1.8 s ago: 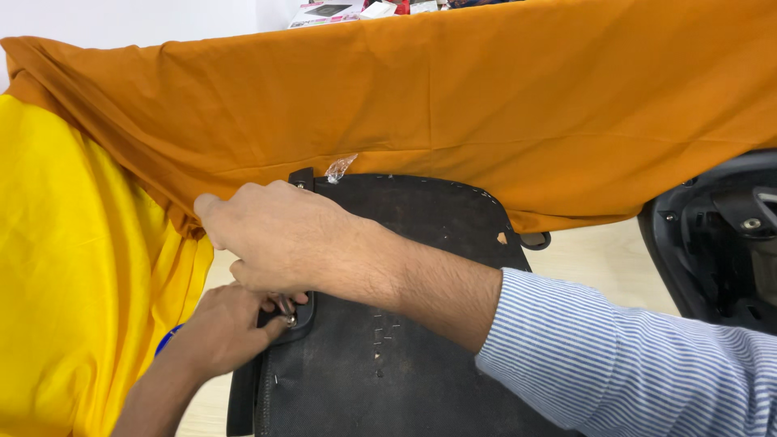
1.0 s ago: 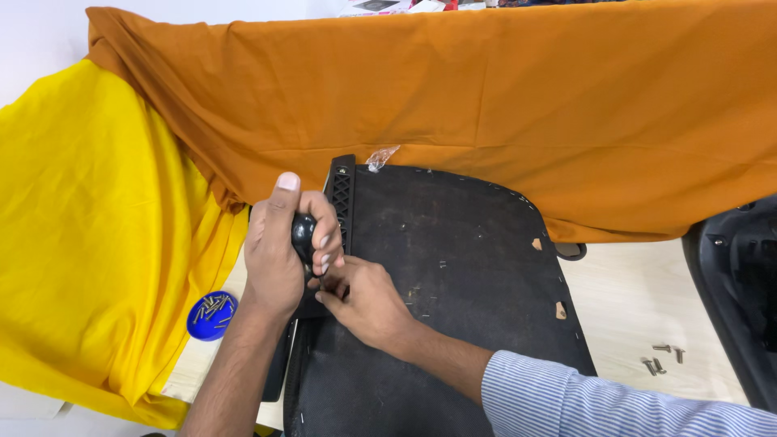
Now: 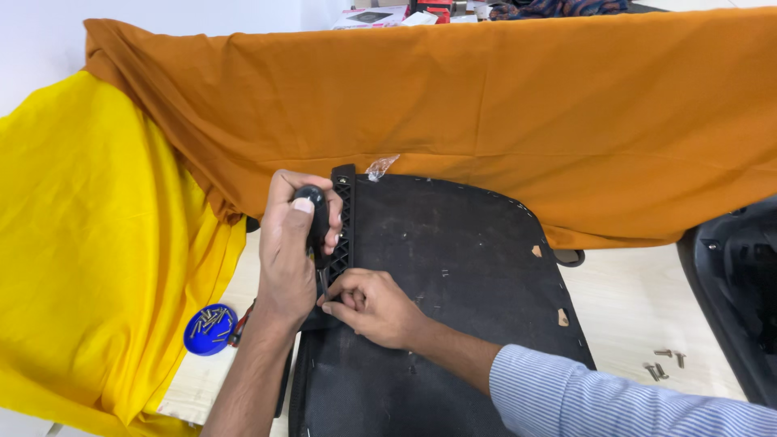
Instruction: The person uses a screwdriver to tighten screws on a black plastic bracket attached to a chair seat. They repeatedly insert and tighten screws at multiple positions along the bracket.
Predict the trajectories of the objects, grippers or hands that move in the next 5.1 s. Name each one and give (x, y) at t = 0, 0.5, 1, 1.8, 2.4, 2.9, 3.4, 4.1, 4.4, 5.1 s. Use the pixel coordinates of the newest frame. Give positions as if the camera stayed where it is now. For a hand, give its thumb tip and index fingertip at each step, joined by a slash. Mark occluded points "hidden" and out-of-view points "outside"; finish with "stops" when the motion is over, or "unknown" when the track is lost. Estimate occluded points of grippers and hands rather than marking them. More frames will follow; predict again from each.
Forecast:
black-handled screwdriver: (316, 237) (314, 219) (336, 233) (323, 222) (317, 235) (310, 234) (358, 232) (346, 228) (341, 227) (332, 255)
left hand: (305, 195)/(325, 188) (330, 190)/(309, 178) (333, 197)/(356, 188) (323, 200)/(341, 187) (315, 209)/(322, 180) (333, 211)/(310, 200) (371, 228)/(361, 212) (364, 224)/(346, 202) (367, 222)/(339, 198) (337, 315)/(328, 297)
right hand: (326, 308)/(326, 302) (327, 308)/(328, 302) (327, 304)/(332, 301) (333, 307)/(337, 305) (325, 314)/(331, 308) (328, 314)/(327, 306) (335, 306)/(340, 303) (335, 307)/(336, 298) (363, 266)/(348, 258) (329, 257)/(332, 238)

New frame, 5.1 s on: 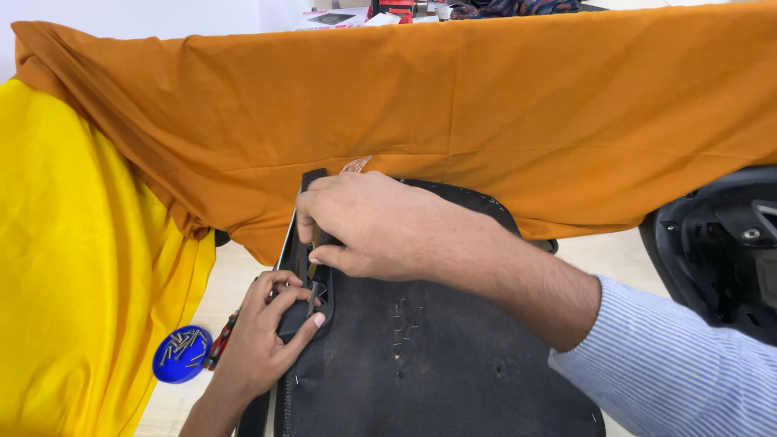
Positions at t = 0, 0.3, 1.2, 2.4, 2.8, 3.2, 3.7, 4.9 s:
black-handled screwdriver: (318, 257) (308, 260) (320, 278) (316, 255) (322, 270) (303, 252) (311, 286) (315, 256)
right hand: (315, 259)/(317, 239) (323, 267)/(305, 270) (317, 265)/(339, 234) (325, 262)/(302, 242) (312, 260)/(339, 228) (322, 259)/(294, 251) (293, 249)/(309, 226) (293, 230)/(331, 224)

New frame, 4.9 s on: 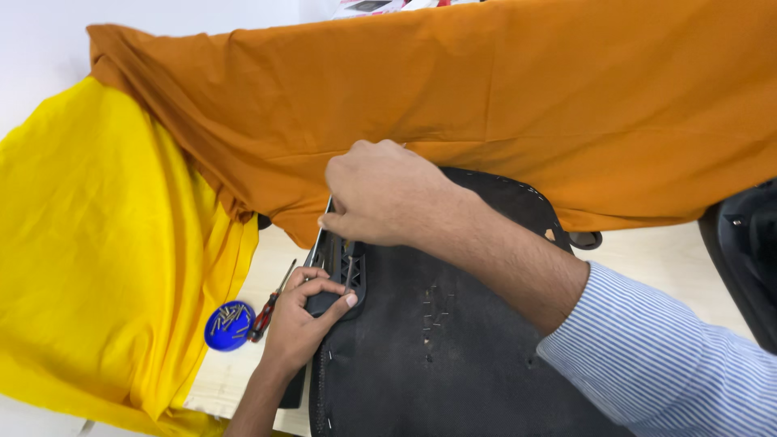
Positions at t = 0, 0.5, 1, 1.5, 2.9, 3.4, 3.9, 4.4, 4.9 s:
black-handled screwdriver: (352, 249) (364, 241) (339, 248) (347, 268) (336, 289) (357, 279) (366, 271) (348, 272) (322, 226)
right hand: (331, 224)/(367, 218) (352, 209)/(374, 206) (336, 236)/(340, 226) (333, 254)/(340, 237) (334, 264)/(330, 261) (359, 250)/(392, 242) (373, 250)/(381, 245) (363, 248)/(364, 251) (318, 233)/(310, 191)

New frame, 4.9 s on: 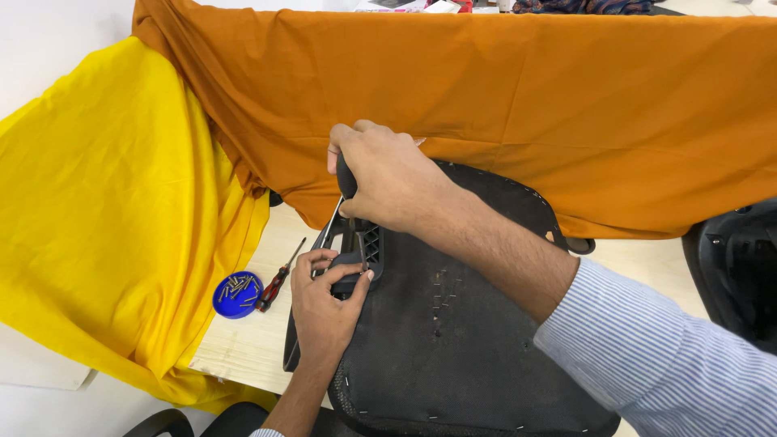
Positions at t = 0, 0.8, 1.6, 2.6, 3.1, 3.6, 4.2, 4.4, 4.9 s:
black-handled screwdriver: (351, 200) (361, 200) (357, 207) (373, 229) (384, 227) (384, 227) (510, 283) (506, 310) (551, 234)
right hand: (347, 206)/(343, 166) (346, 182)/(380, 175) (342, 204)/(363, 189) (361, 217)/(378, 211) (386, 223)/(388, 200) (394, 217)/(384, 207) (501, 284)/(490, 305) (491, 311)/(489, 334) (561, 241)/(540, 256)

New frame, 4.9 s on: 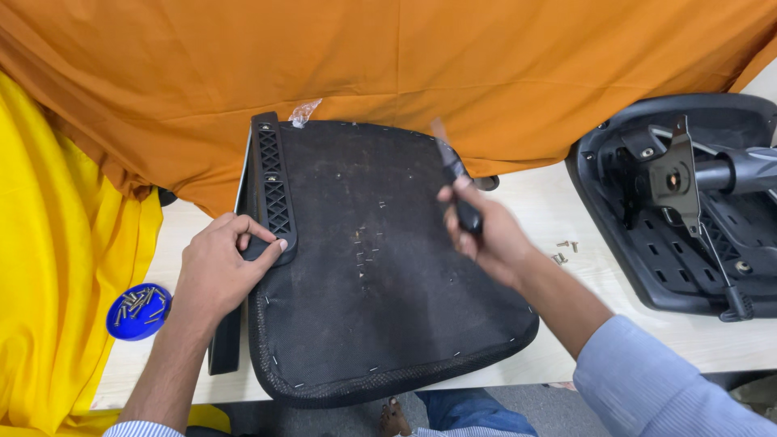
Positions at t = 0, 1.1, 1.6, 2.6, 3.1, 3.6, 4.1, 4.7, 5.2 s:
black-handled screwdriver: (455, 180) (355, 276) (358, 273) (454, 224) (571, 235) (545, 233) (506, 225) (453, 232) (347, 195)
metal screw: (278, 243) (279, 246) (276, 242) (423, 229) hidden hidden hidden hidden hidden
left hand: (281, 248)/(266, 248) (280, 248)/(265, 239) (285, 237)/(259, 240) (424, 220)/(423, 218) (455, 269)/(461, 259) (373, 217)/(373, 197) (297, 210)/(236, 190) (308, 212)/(249, 191) (303, 224)/(249, 186)
right hand: (464, 185)/(449, 203) (364, 266)/(350, 300) (366, 263)/(348, 297) (424, 233)/(434, 236) (540, 258)/(546, 257) (523, 262)/(530, 265) (490, 247)/(494, 256) (460, 253)/(475, 254) (357, 204)/(355, 191)

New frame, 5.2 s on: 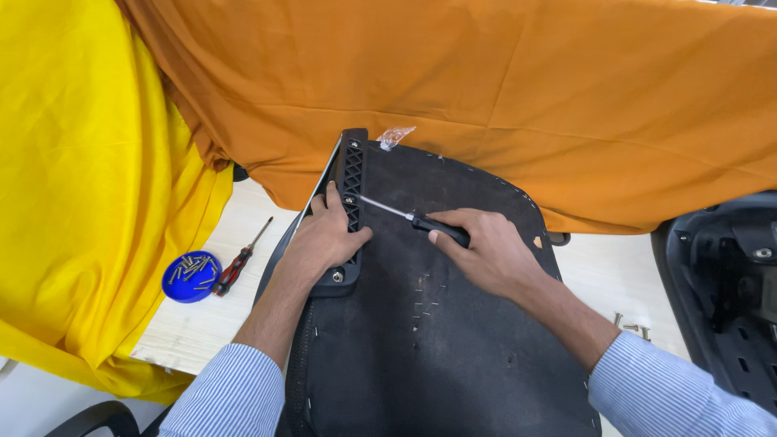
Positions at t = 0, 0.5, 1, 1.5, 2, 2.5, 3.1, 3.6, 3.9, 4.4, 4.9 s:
black-handled screwdriver: (422, 222) (418, 205) (384, 163) (369, 162) (369, 152) (388, 162) (398, 168) (378, 157) stops
left hand: (366, 236)/(322, 186) (360, 211)/(335, 182) (359, 207)/(352, 198) (357, 204)/(350, 198) (359, 206)/(348, 200) (338, 201)/(331, 179) (358, 207)/(354, 198) (357, 205)/(352, 195) (358, 202)/(352, 191) (357, 204)/(350, 194) (374, 235)/(325, 174)
right hand: (432, 235)/(431, 218) (440, 220)/(423, 195) (389, 150)/(397, 141) (368, 153)/(394, 149) (389, 149)/(373, 145) (391, 150)/(413, 153) (407, 155)/(419, 162) (380, 148)/(408, 151) (375, 152)/(397, 147) (380, 132)/(401, 145) (370, 139)/(415, 139)

